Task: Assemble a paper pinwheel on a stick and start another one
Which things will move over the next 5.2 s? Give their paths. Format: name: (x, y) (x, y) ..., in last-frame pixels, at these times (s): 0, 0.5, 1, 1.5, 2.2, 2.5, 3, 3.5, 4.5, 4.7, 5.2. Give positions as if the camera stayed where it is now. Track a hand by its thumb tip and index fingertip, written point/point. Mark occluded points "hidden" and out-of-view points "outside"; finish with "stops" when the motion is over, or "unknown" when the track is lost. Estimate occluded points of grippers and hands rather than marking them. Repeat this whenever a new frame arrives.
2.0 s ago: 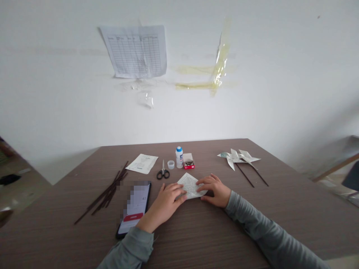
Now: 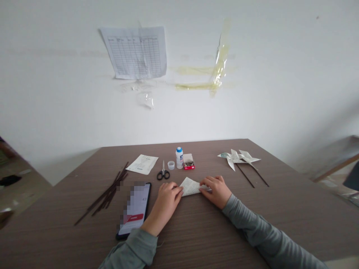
left hand: (179, 190)/(184, 190) (178, 191)/(183, 190) (178, 190)/(183, 190) (179, 190)/(182, 191) (179, 189)/(186, 186) (180, 190)/(185, 186) (181, 191)/(189, 183) stops
right hand: (201, 188)/(198, 187) (201, 188)/(197, 189) (201, 188)/(198, 189) (200, 188)/(197, 191) (200, 187)/(197, 189) (201, 187)/(196, 189) (200, 188)/(196, 189) (201, 188)/(195, 188) (200, 189)/(196, 190) (196, 189)/(196, 189) (195, 191)/(196, 182)

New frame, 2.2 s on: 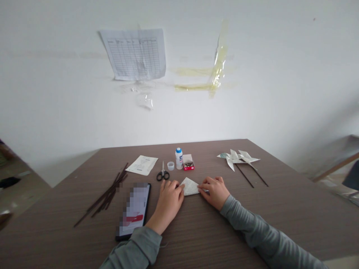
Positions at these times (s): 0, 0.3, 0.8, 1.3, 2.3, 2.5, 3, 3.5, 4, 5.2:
left hand: (179, 190)/(185, 187) (179, 190)/(185, 187) (181, 191)/(188, 184) (180, 192)/(188, 184) (183, 192)/(188, 185) (183, 192)/(188, 184) (183, 192)/(187, 184) (183, 192)/(187, 183) (184, 192)/(187, 183) (187, 194)/(188, 184)
right hand: (199, 188)/(196, 190) (200, 188)/(196, 190) (200, 188)/(195, 190) (200, 188)/(195, 189) (199, 189)/(196, 191) (196, 190)/(196, 190) (194, 192)/(196, 183) (202, 191)/(200, 177) (210, 191)/(203, 175) (194, 194)/(193, 184)

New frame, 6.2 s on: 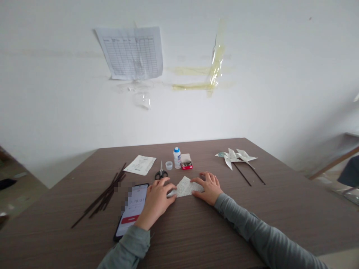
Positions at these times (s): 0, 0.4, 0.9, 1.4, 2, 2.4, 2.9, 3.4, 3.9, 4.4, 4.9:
left hand: (171, 195)/(177, 190) (166, 196)/(174, 191) (157, 198)/(167, 188) (177, 192)/(181, 185) (182, 193)/(182, 187) (174, 195)/(180, 186) (162, 197)/(172, 189) (162, 197)/(173, 186) (182, 193)/(184, 187) (182, 193)/(183, 186) (173, 194)/(178, 186)
right hand: (193, 193)/(189, 182) (194, 193)/(190, 182) (193, 193)/(188, 182) (191, 193)/(188, 183) (189, 194)/(187, 182) (196, 194)/(191, 181) (205, 193)/(196, 180) (208, 190)/(195, 180) (191, 192)/(188, 184) (191, 194)/(188, 184) (197, 194)/(191, 182)

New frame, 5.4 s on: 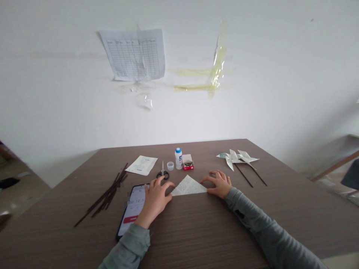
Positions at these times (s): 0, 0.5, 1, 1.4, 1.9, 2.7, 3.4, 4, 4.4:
left hand: (166, 195)/(174, 188) (162, 195)/(169, 187) (179, 194)/(183, 187) (184, 193)/(185, 187) (176, 194)/(180, 187) (162, 196)/(168, 188) (173, 195)/(176, 188) stops
right hand: (209, 192)/(200, 182) (214, 192)/(202, 182) (196, 192)/(191, 186) (191, 193)/(191, 185) (199, 193)/(195, 183) (211, 191)/(205, 181) (202, 190)/(197, 183) stops

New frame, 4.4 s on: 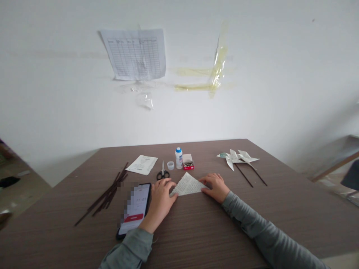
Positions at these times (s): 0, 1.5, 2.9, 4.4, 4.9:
left hand: (171, 194)/(176, 188) (173, 185)/(175, 191) (183, 196)/(184, 184) (160, 184)/(161, 181) (157, 186)/(162, 182)
right hand: (203, 190)/(197, 184) (199, 184)/(198, 193) (194, 197)/(186, 183) (201, 186)/(197, 180) (201, 188)/(195, 182)

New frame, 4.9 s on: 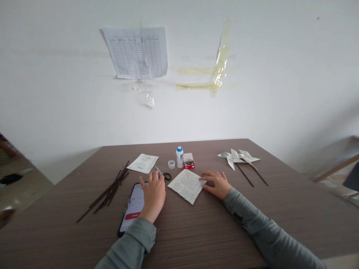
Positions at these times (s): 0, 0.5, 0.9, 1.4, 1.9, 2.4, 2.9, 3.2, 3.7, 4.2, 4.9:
square paper with handwriting: (187, 186) (187, 186) (187, 186) (187, 186) (187, 186) (187, 186) (187, 186) (187, 186) (190, 186) (192, 187) (191, 179)
black-handled scissors: (162, 173) (167, 175) (178, 179) (179, 181) (192, 184) (198, 183) (201, 182) (203, 177) (203, 177) (202, 178) (206, 171)
left hand: (158, 184)/(164, 180) (164, 180)/(169, 179) (174, 190)/(180, 190) (175, 191)/(179, 183) (176, 191)/(179, 185) (176, 190)/(178, 185) (175, 191)/(178, 186) (175, 191)/(177, 185) (177, 191)/(178, 185) (179, 192)/(181, 187) (175, 190)/(170, 185)
right hand: (202, 186)/(196, 180) (203, 188)/(196, 181) (202, 188)/(196, 182) (191, 193)/(184, 185) (199, 183)/(198, 185) (205, 184)/(200, 184) (207, 184)/(203, 183) (209, 179)/(203, 176) (208, 180)/(203, 176) (206, 184)/(201, 179) (208, 178)/(206, 174)

